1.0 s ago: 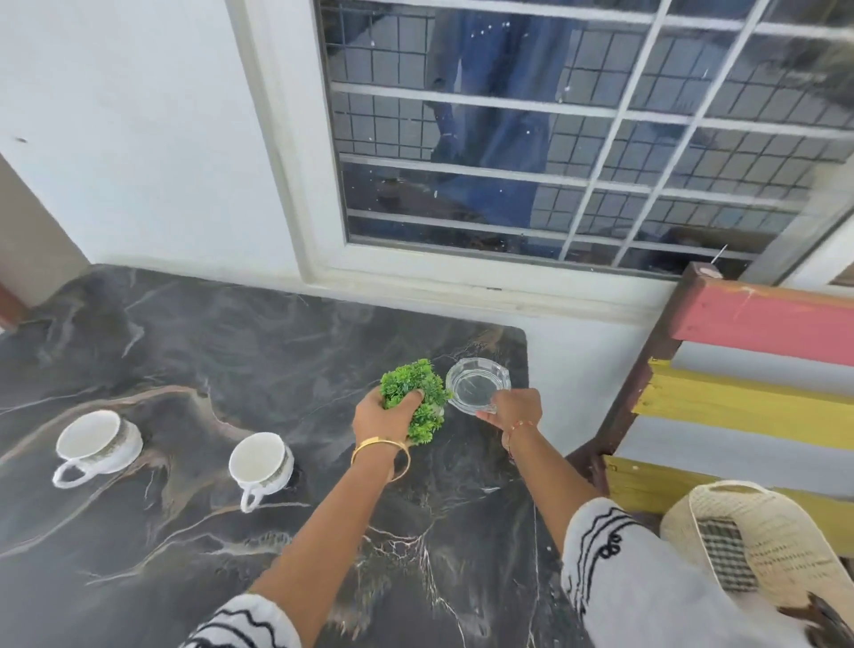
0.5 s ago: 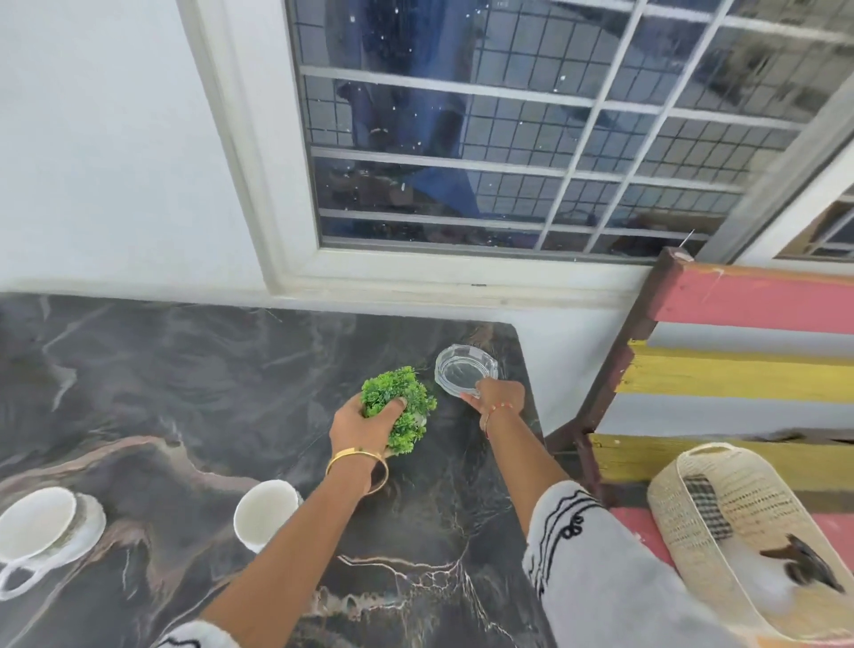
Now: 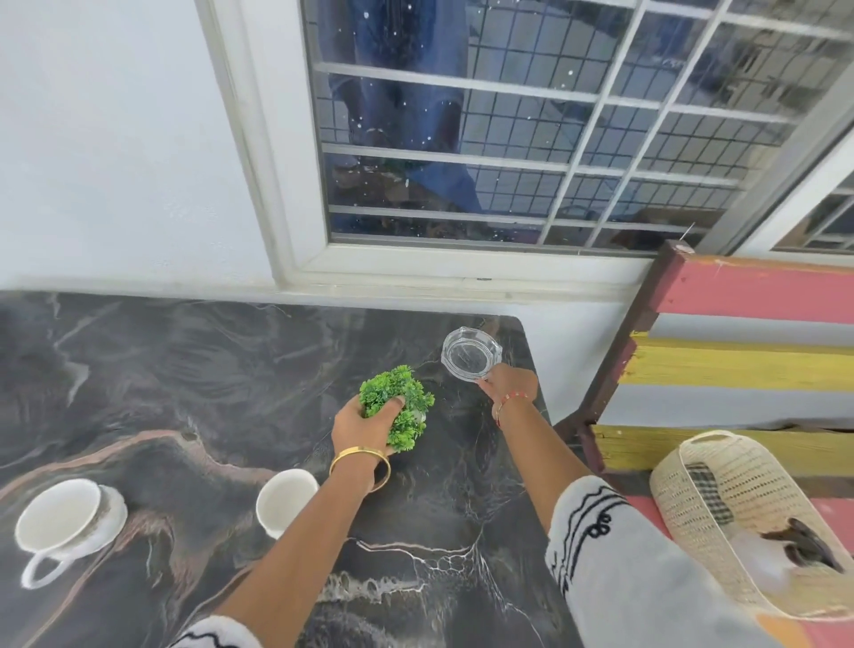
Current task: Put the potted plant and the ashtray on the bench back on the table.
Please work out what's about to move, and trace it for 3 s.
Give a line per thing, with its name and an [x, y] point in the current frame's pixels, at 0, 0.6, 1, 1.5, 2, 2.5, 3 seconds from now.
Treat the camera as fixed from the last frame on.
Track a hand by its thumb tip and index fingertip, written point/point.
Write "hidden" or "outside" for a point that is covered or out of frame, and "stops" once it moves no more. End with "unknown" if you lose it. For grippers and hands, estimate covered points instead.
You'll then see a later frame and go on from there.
small green potted plant: [396, 406] [345, 446] [117, 466] outside outside outside outside
left hand: [404, 397]/[395, 393] [366, 427]/[334, 431] [22, 444]/[81, 459] outside outside outside outside
right hand: [488, 373]/[492, 371] [374, 417]/[367, 430] [144, 427]/[149, 441] outside outside outside outside/[2, 298]

